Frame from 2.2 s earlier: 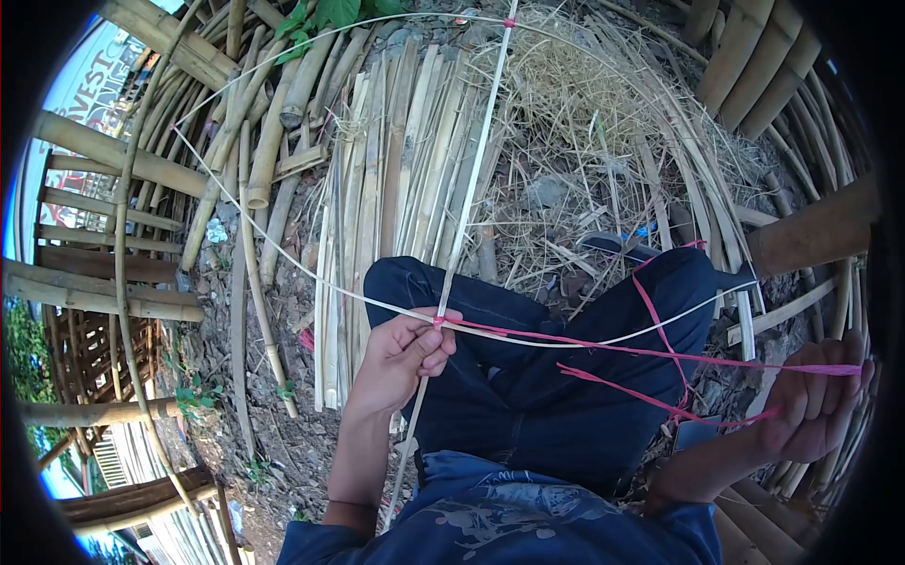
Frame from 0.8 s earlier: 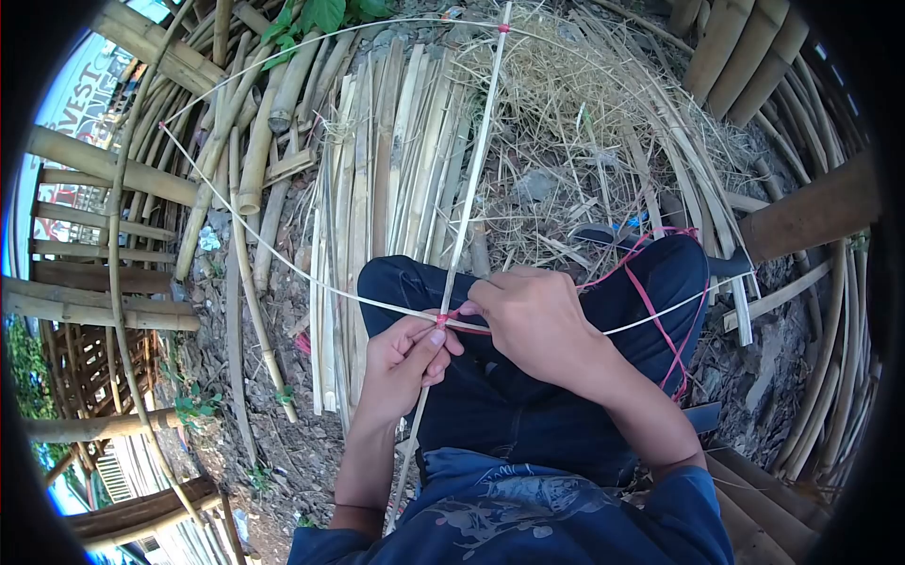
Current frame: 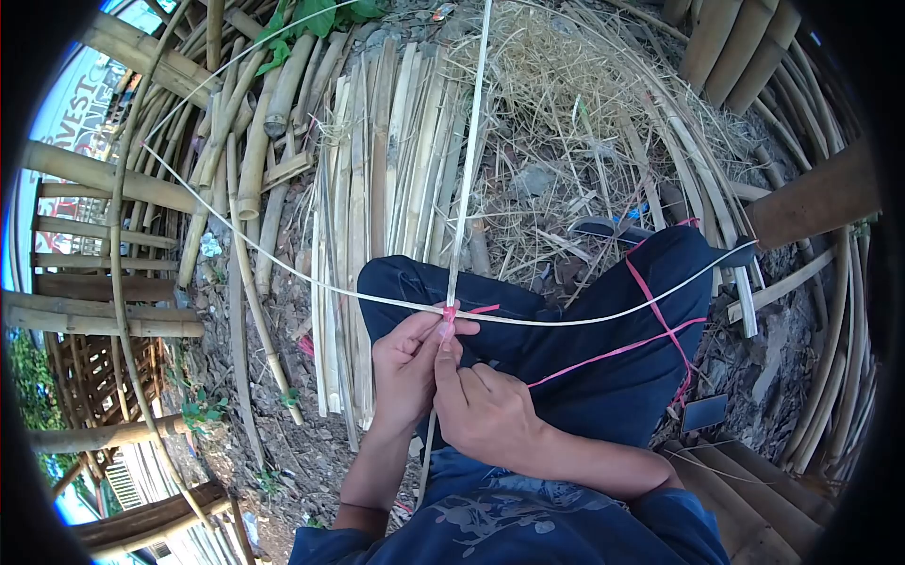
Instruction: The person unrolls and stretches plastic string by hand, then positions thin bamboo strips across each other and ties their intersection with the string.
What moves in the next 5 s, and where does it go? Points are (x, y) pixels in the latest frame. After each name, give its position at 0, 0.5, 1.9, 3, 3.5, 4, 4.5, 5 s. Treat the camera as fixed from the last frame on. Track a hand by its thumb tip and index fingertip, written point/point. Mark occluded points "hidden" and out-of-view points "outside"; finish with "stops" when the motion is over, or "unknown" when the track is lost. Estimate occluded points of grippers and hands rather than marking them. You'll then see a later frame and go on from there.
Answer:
bamboo strip kite frame: (465, 191) (496, 205) (509, 220) (505, 200) (456, 142) (393, 100) (297, 79) (389, 68)
pink plastic string: (580, 366) (575, 381) (520, 456) (508, 462) (492, 491) (473, 329) (479, 302) (354, 517)
left hand: (448, 323)/(458, 304) (455, 331)/(475, 313) (473, 337)/(464, 324) (448, 357)/(435, 348) (421, 339)/(418, 324) (391, 293)/(399, 285) (321, 271)/(324, 258) (344, 262)/(337, 225)
right hand: (456, 396)/(447, 354) (460, 388)/(458, 358) (486, 336)/(463, 309) (474, 336)/(471, 331) (483, 327)/(465, 335) (503, 328)/(491, 338) (595, 364)/(586, 352) outside

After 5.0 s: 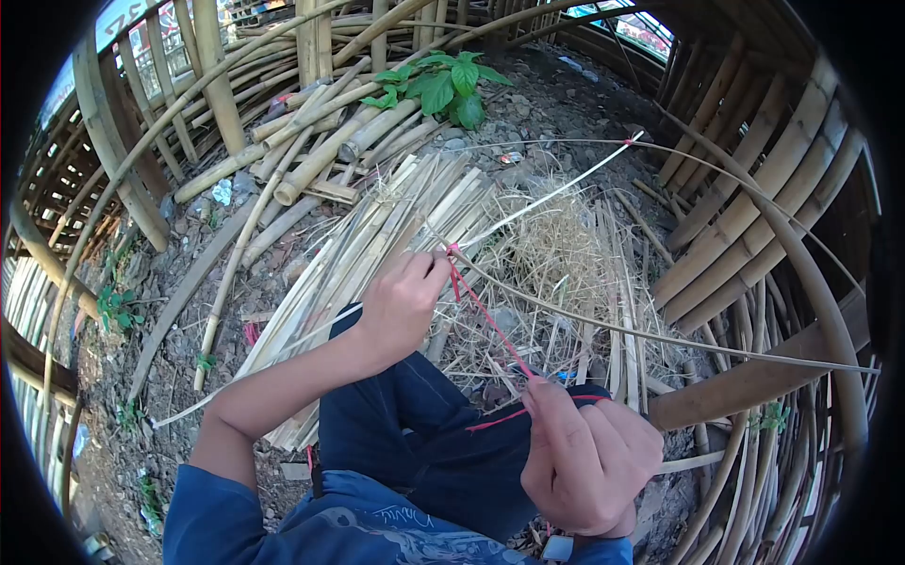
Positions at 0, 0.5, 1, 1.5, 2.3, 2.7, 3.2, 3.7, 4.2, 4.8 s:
bamboo strip kite frame: (520, 213) (494, 242) (476, 234) (506, 281) (507, 275) (471, 237) (528, 145) (508, 110) (501, 162) (524, 233)
pink plastic string: (502, 335) (599, 265) (544, 180) (557, 118) (517, 115) (470, 177) (444, 207) (440, 219) (452, 278) (481, 297)
left hand: (429, 280)/(444, 260) (392, 272)/(407, 254) (362, 222)/(374, 216) (401, 251)/(418, 242) (405, 247)/(428, 239) (374, 213)/(392, 208) (406, 186)/(421, 178) (406, 216)/(418, 204) (432, 275)/(446, 275) (452, 307)/(462, 307)
right hand: (541, 399)/(547, 382) (699, 294)/(711, 280) (673, 168)/(679, 173) (636, 77)/(638, 81) (578, 65)/(584, 68) (634, 216)/(645, 177) (675, 277)/(671, 274) (461, 250)/(470, 239) (464, 276)/(457, 269) (506, 285)/(490, 287)

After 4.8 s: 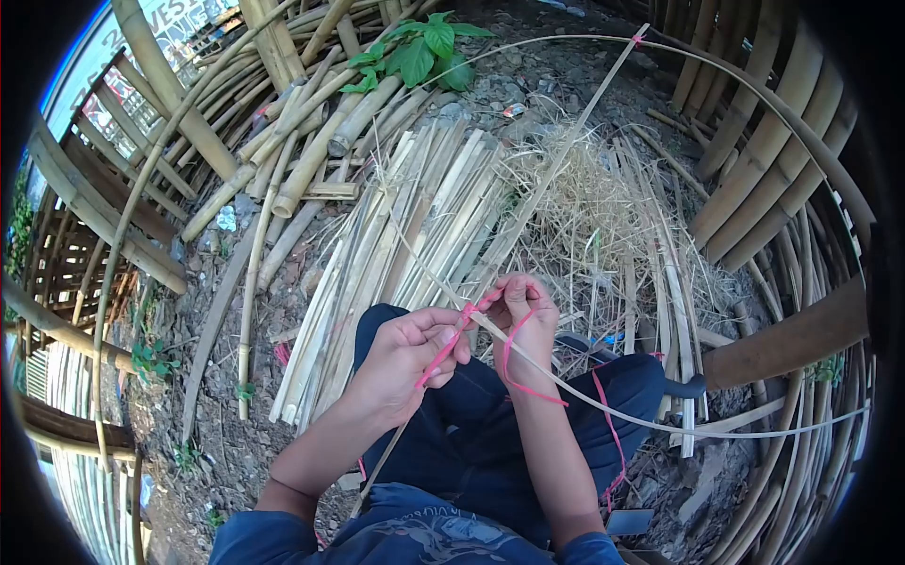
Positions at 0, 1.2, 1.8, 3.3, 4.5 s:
bamboo strip kite frame: (527, 209) (517, 214) (538, 242) (610, 290) (646, 316)
pink plastic string: (488, 299) (459, 318) (480, 322) (513, 335) (535, 336)
left hand: (451, 323)/(466, 319) (452, 329)/(461, 324) (470, 335)/(477, 330) (503, 368)/(518, 357) (517, 396)/(536, 371)
right hand: (519, 276)/(500, 281) (466, 329)/(459, 308) (492, 337)/(489, 332) (535, 343)/(527, 343) (557, 335)/(556, 339)

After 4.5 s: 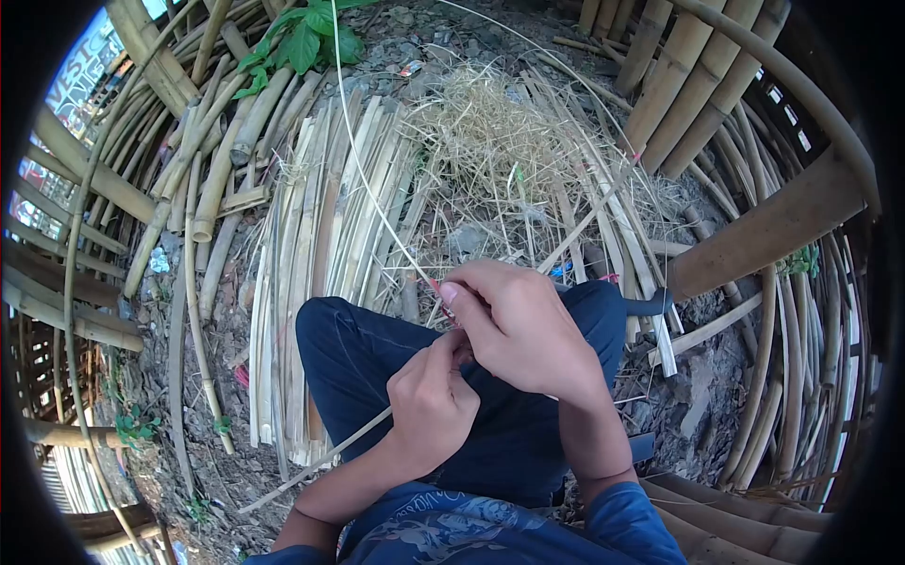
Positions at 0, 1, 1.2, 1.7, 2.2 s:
bamboo strip kite frame: (568, 240) (495, 256) (504, 261) (470, 247) (433, 176)
pink plastic string: (441, 294) (419, 351) (428, 356) (467, 326) (430, 298)
left hand: (446, 363)/(457, 332) (416, 354)/(421, 341) (417, 360)/(422, 347) (391, 352)/(396, 341) (353, 334)/(360, 295)
right hand: (460, 288)/(464, 292) (431, 354)/(419, 334) (471, 336)/(465, 350) (635, 265)/(624, 281) (616, 242)/(620, 220)

